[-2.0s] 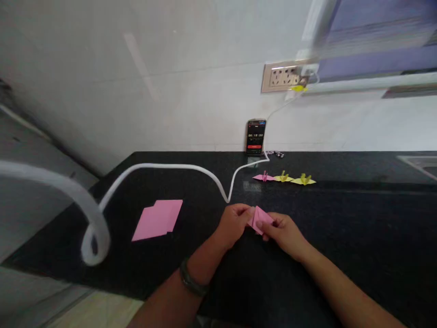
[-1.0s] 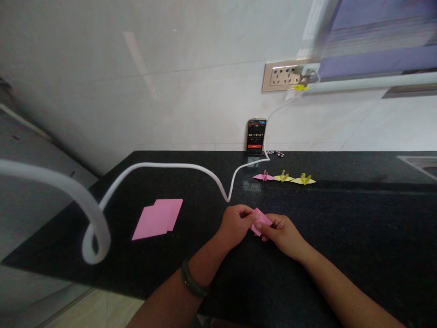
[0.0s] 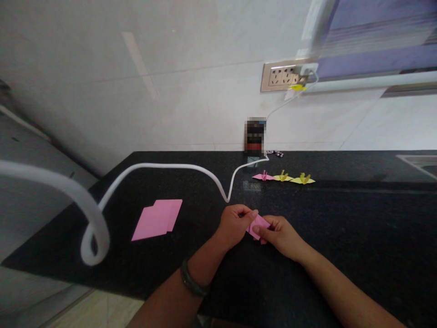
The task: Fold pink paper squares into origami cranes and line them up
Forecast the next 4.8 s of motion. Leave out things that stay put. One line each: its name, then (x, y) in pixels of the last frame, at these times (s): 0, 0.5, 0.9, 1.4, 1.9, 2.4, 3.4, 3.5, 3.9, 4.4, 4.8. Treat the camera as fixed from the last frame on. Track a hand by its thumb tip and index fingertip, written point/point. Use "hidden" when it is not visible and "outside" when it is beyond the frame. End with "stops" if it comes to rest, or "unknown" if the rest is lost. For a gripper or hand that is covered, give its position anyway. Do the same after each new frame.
partly folded pink origami paper: (258, 226) (261, 218) (260, 219) (263, 227) (266, 221) (263, 217) (250, 206) (247, 203) (262, 211) (252, 210) (253, 221)
left hand: (257, 212)/(256, 220) (257, 213)/(258, 220) (256, 214)/(255, 222) (260, 222)/(259, 229) (261, 224)/(263, 228) (260, 221)/(259, 229) (248, 206)/(248, 210) (243, 203)/(245, 207) (244, 200)/(254, 204) (249, 205)/(245, 206) (257, 212)/(257, 209)
right hand: (255, 228)/(257, 234) (259, 222)/(259, 229) (257, 223)/(258, 229) (263, 215)/(262, 220) (269, 211)/(268, 217) (264, 214)/(264, 220) (256, 211)/(257, 215) (253, 205)/(253, 210) (272, 208)/(266, 210) (266, 209)/(256, 202) (257, 212)/(253, 214)

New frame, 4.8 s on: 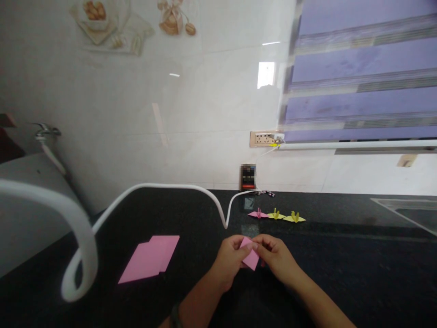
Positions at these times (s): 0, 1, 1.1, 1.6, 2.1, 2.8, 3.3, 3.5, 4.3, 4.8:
left hand: (253, 244)/(253, 243) (243, 233)/(247, 239) (243, 234)/(248, 239) (245, 236)/(249, 237) (244, 236)/(248, 238) (244, 236)/(248, 238) (244, 236)/(248, 239) (244, 235)/(248, 238) (246, 238)/(249, 240) (247, 239)/(247, 243)
right hand: (254, 244)/(250, 248) (255, 247)/(246, 237) (256, 247)/(247, 236) (256, 250)/(247, 238) (256, 254)/(245, 242) (256, 256)/(248, 252) (256, 255)/(248, 255) (254, 254)/(249, 249) (256, 257)/(245, 248) (255, 259)/(244, 253)

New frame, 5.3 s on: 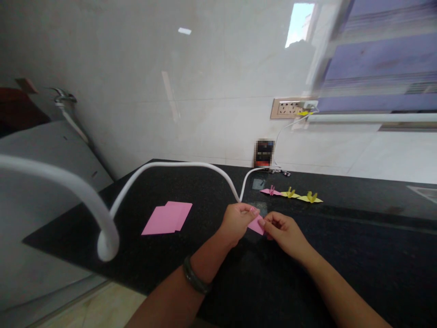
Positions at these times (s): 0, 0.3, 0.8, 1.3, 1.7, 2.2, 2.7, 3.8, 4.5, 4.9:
partly folded pink origami paper: (256, 223) (256, 223) (256, 222) (255, 220) (258, 227) (255, 224) (258, 219) (258, 209) (261, 212) (263, 212)
left hand: (262, 211)/(259, 213) (261, 212)/(260, 213) (262, 212)/(261, 217) (253, 203)/(261, 214) (263, 214)/(261, 218) (258, 211)/(258, 215) (256, 207)/(256, 211) (257, 211)/(262, 208) (261, 216)/(266, 210) (264, 216)/(269, 212)
right hand: (261, 222)/(266, 230) (261, 223)/(267, 231) (262, 223)/(266, 229) (263, 224)/(267, 231) (262, 223)/(262, 229) (262, 222)/(260, 227) (270, 217)/(267, 221) (268, 223)/(260, 217) (271, 217)/(266, 216) (271, 215)/(268, 217)

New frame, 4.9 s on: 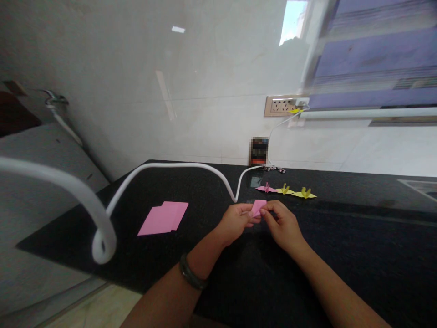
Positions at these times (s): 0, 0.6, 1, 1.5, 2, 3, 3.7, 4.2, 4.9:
partly folded pink origami paper: (257, 209) (258, 209) (258, 210) (258, 218) (257, 215) (256, 219) (256, 222) (260, 224) (262, 222)
left hand: (258, 212)/(263, 208) (261, 214)/(262, 208) (260, 214)/(263, 209) (256, 217)/(260, 203) (257, 212)/(257, 212) (252, 204)/(254, 218) (257, 212)/(256, 218) (258, 217)/(259, 225) (261, 218)/(264, 217)
right hand: (265, 211)/(262, 213) (264, 211)/(262, 213) (263, 212)/(263, 204) (262, 218)/(257, 207) (257, 218)/(255, 225) (256, 222)/(256, 228) (259, 217)/(259, 227) (261, 212)/(259, 214) (266, 208)/(264, 214)

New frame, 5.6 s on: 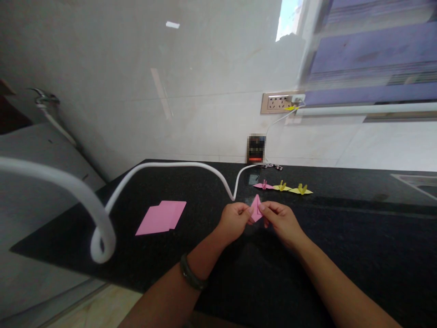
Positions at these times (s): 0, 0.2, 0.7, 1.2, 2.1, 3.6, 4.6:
partly folded pink origami paper: (256, 210) (257, 210) (259, 215) (262, 222) (255, 208) (247, 211) (250, 210)
left hand: (255, 208)/(255, 217) (256, 209)/(256, 218) (259, 215)/(258, 223) (263, 220)/(262, 228) (254, 208)/(256, 214) (242, 197)/(251, 201) (250, 202)/(251, 207)
right hand: (262, 207)/(259, 213) (262, 207)/(259, 213) (259, 210)/(255, 208) (264, 205)/(261, 217) (261, 208)/(263, 216) (255, 216)/(250, 212) (257, 212)/(255, 215)

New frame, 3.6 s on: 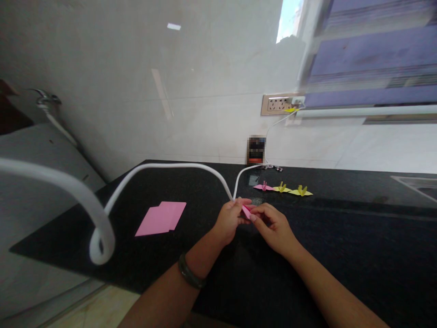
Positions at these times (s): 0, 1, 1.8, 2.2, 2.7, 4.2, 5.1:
partly folded pink origami paper: (247, 212) (250, 212) (255, 205) (255, 213) (255, 214) (255, 216) (253, 219)
left hand: (242, 198)/(251, 202) (249, 204)/(251, 209) (251, 207)/(246, 206) (257, 212)/(255, 210) (256, 212)/(253, 209) (254, 210)/(253, 212) (254, 213)/(254, 215)
right hand: (255, 218)/(250, 214) (256, 214)/(254, 217) (258, 210)/(258, 211) (260, 210)/(255, 210) (258, 213)/(258, 212) (263, 210)/(258, 206) (258, 214)/(256, 215)

